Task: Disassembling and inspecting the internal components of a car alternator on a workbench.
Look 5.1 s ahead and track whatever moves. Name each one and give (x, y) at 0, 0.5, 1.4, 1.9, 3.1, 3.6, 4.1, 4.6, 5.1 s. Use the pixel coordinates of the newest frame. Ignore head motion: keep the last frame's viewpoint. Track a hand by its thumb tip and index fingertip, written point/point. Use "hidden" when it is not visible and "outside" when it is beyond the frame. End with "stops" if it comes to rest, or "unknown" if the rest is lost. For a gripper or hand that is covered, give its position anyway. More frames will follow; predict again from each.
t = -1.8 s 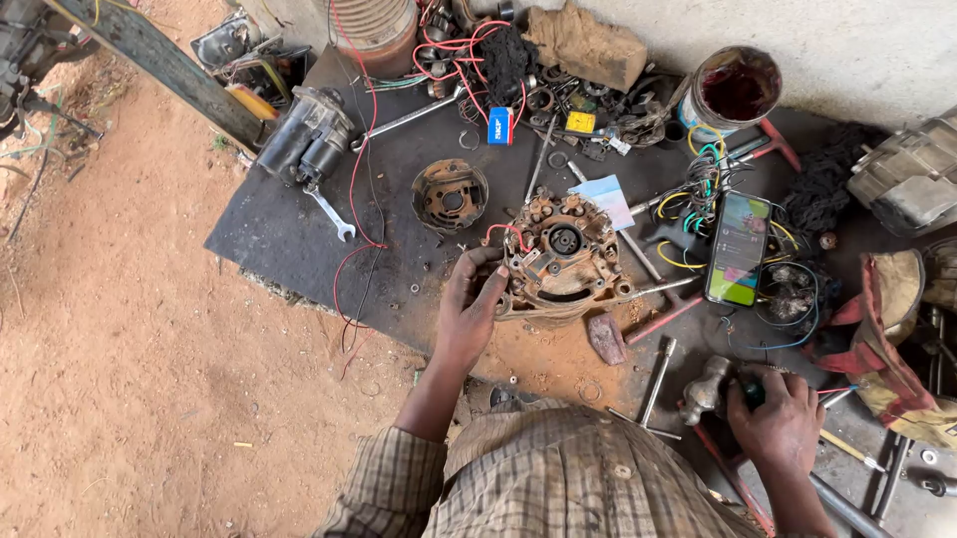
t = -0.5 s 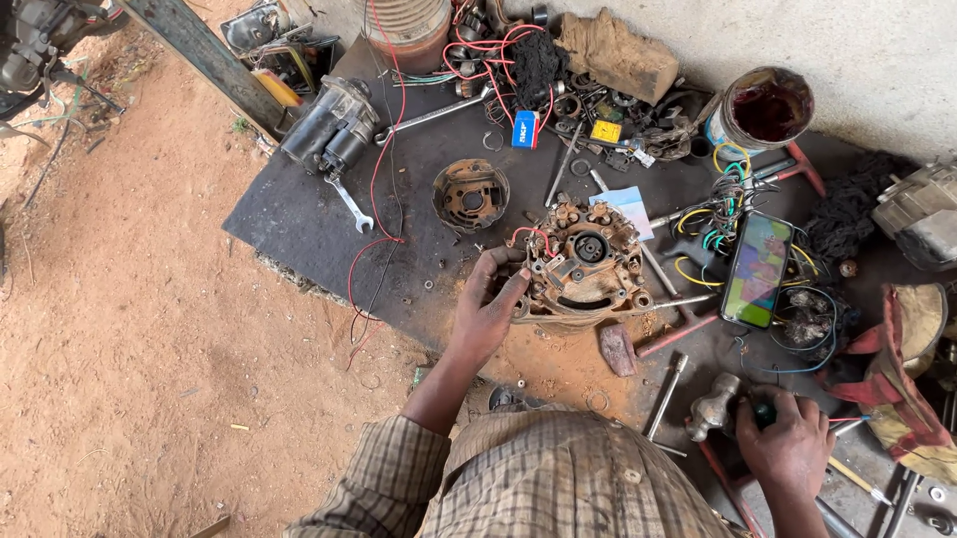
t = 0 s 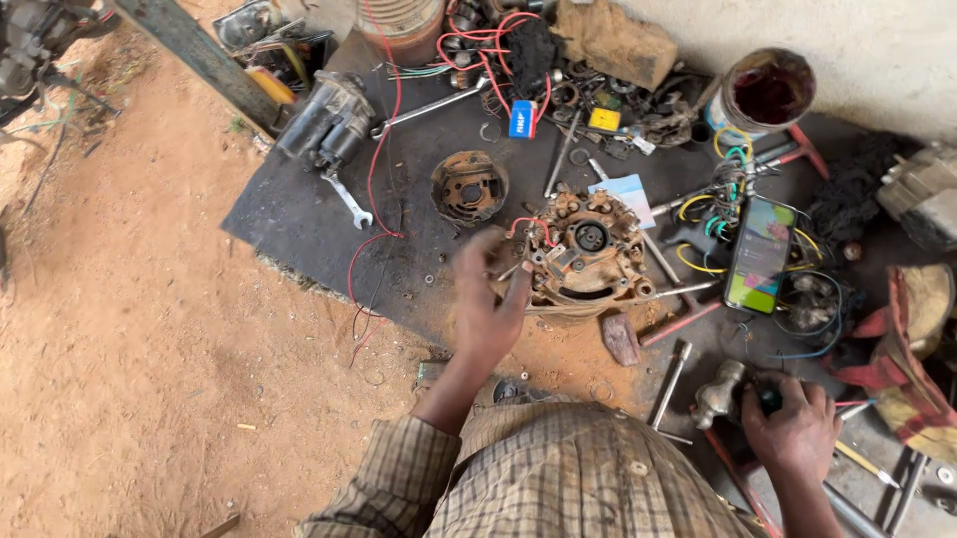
green-handled screwdriver: (834, 444) (845, 458) (823, 452) (817, 447) (817, 447) (798, 425) (830, 429) (890, 417) (896, 441)
left hand: (524, 271)/(500, 235) (503, 250)/(427, 202) (492, 266)/(448, 229) (484, 273)/(440, 237) (492, 273)/(494, 268) (502, 255)/(503, 250) (505, 271)/(507, 265) (602, 362)/(600, 351) (634, 395)/(629, 383)
right hand: (749, 392)/(766, 384) (778, 408)/(790, 402) (763, 407)/(773, 398) (669, 412)/(680, 405) (897, 483)/(917, 479) (768, 426)/(781, 388) (790, 435)/(804, 414) (843, 412)/(862, 353) (778, 396)/(783, 355)

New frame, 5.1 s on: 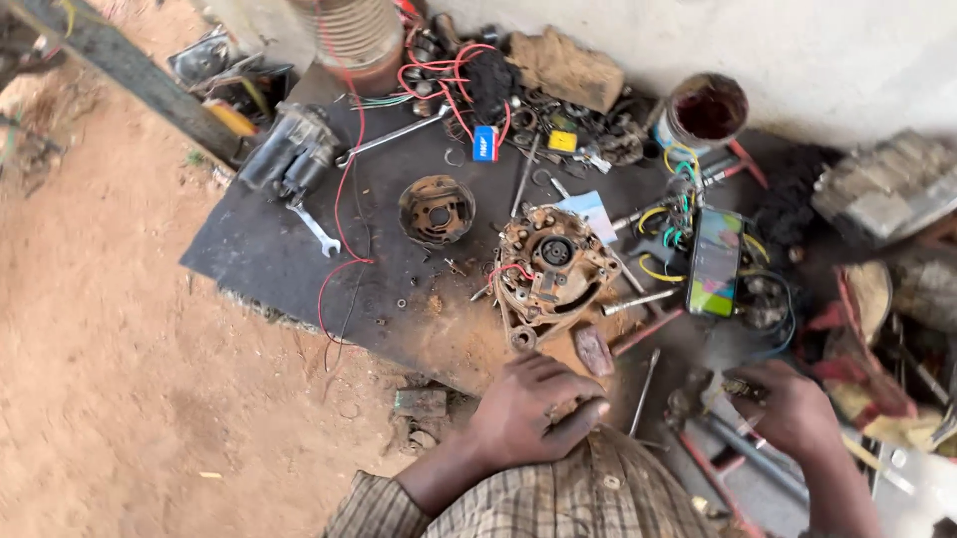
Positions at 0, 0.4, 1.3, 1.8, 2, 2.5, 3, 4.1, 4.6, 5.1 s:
finned regulator with red and yellow wires: (739, 392) (639, 356) (600, 283) (601, 273) (598, 276) (591, 295) (589, 291) (580, 288) (575, 287) (572, 284)
left hand: (599, 409)/(594, 397) (624, 402)/(618, 326) (536, 215)/(538, 193) (523, 242)/(527, 217) (529, 251)/(529, 226) (536, 241)/(527, 228) (555, 243)/(548, 218) (542, 291)/(542, 277) (532, 290)/(540, 274) (533, 285)/(532, 267)
right hand: (740, 399)/(740, 358) (672, 368)/(686, 346) (603, 299)/(623, 301) (582, 310)/(590, 305) (568, 319)/(578, 303) (572, 332)/(597, 285) (574, 331)/(589, 281) (571, 323)/(602, 267) (563, 323)/(610, 251) (547, 316)/(585, 219)

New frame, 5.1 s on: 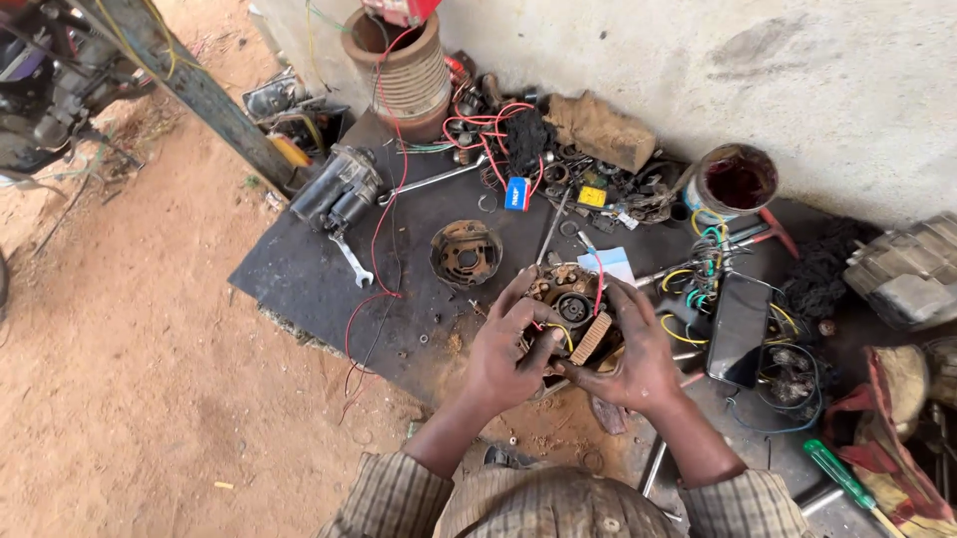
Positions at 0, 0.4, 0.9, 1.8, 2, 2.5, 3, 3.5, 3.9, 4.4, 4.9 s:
small steel T-handle socket wrench: (653, 466) (653, 466) (653, 466) (653, 449) (663, 441) (610, 456) (603, 456) (683, 391) (682, 435) (701, 454) (701, 454)
left hand: (553, 335)/(552, 318) (554, 335)/(554, 320) (558, 331)/(558, 319) (560, 338)/(559, 324) (557, 341)/(557, 324) (556, 337)/(554, 320) (555, 339)/(553, 322) (556, 339)/(549, 315) (524, 376)/(505, 367) (481, 355)/(471, 369) (452, 322)/(450, 314)
right hand: (564, 367)/(607, 276) (578, 395)/(622, 283) (690, 495)/(699, 478) (687, 459)/(671, 438) (706, 454)/(692, 440) (651, 460)/(625, 444) (637, 465)/(617, 446) (703, 419)/(704, 392) (686, 444)/(687, 423) (619, 459)/(618, 403) (621, 455)/(625, 437)

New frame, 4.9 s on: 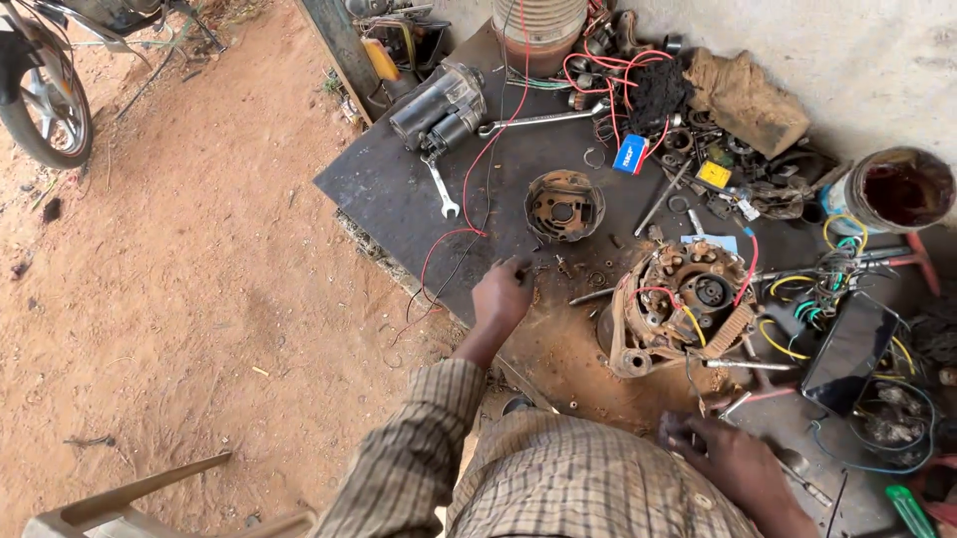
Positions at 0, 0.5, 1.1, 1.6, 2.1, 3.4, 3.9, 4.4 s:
round rusty alternator cover: (564, 206) (564, 206) (564, 206) (564, 206) (564, 206) (570, 205) (534, 151) (554, 199)
left hand: (529, 272)/(527, 264) (563, 268)/(550, 250) (572, 288)/(569, 271) (585, 333)/(590, 325) (609, 404)/(606, 400) (548, 246)/(544, 216) (533, 198)/(526, 186) (537, 209)/(536, 199)
right hand: (676, 445)/(681, 427) (689, 457)/(689, 424) (679, 460)/(690, 432) (670, 463)/(691, 423) (650, 435)/(649, 409) (667, 438)/(668, 424) (671, 438)/(674, 429) (672, 442)/(674, 434)

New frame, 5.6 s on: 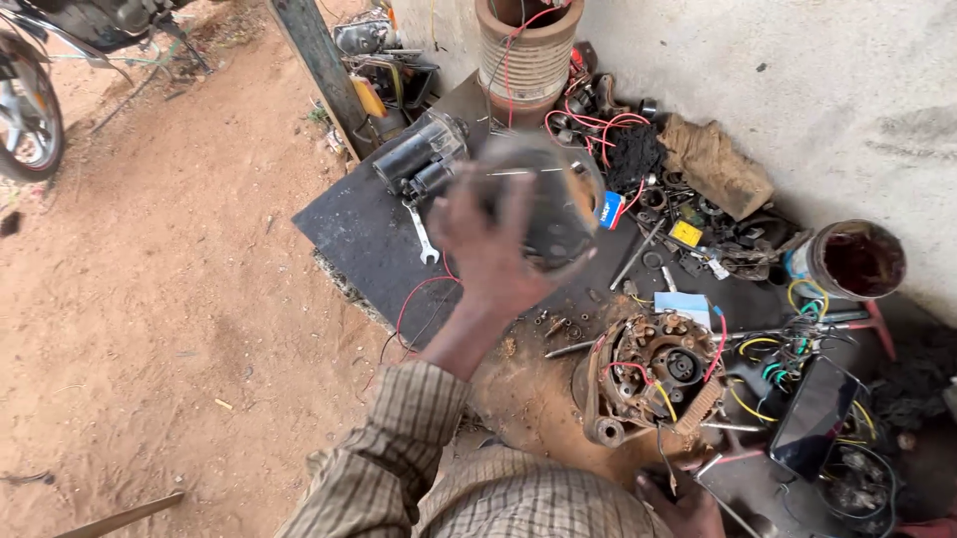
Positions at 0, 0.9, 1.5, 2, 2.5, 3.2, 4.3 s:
round rusty alternator cover: (535, 209) (481, 222) stops
black smartphone: (813, 417) (813, 417) (813, 417) (827, 391) (859, 387) stops
round black part with blue and yellow wires: (854, 484) (854, 484) (854, 484) (831, 491) (809, 497) (823, 503) (824, 510)
left hand: (582, 253)/(518, 177) (551, 384)/(538, 376) (622, 496)/(624, 478) (591, 504)/(595, 493) (572, 512)/(577, 505) (602, 531)/(607, 528) (601, 521)/(606, 515)
right hand: (642, 483)/(649, 465) (641, 480)/(637, 480) (637, 502)/(639, 494) (846, 432)/(877, 430) (765, 496)/(767, 483) (759, 477)/(778, 473) (806, 525)/(833, 502)

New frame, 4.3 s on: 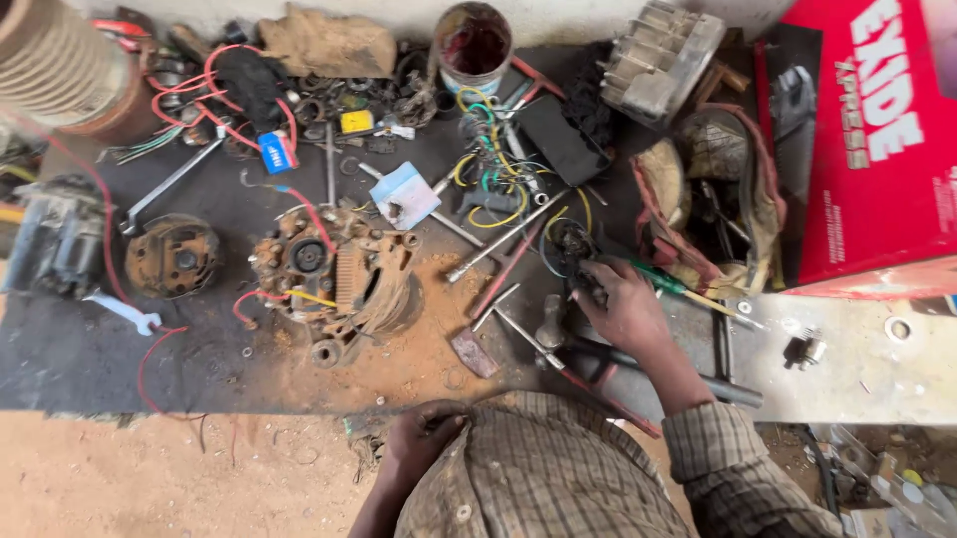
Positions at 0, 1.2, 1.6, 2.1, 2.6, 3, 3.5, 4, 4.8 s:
round black part with blue and yellow wires: (586, 272) (540, 350) stops
left hand: (460, 420)/(466, 410) (452, 438)/(454, 429) (397, 452)/(390, 415) (330, 383)/(343, 370) (341, 354)/(353, 351) (333, 367)/(347, 361) (330, 385)/(350, 366) (331, 396)/(350, 380) (235, 370)/(239, 360)
right hand: (578, 295)/(584, 262) (475, 406)/(472, 388) (405, 461)/(391, 442) (481, 388)/(479, 374) (468, 403)/(470, 371) (464, 401)/(474, 358) (465, 399)/(475, 357) (456, 405)/(485, 387) (452, 402)/(474, 390)

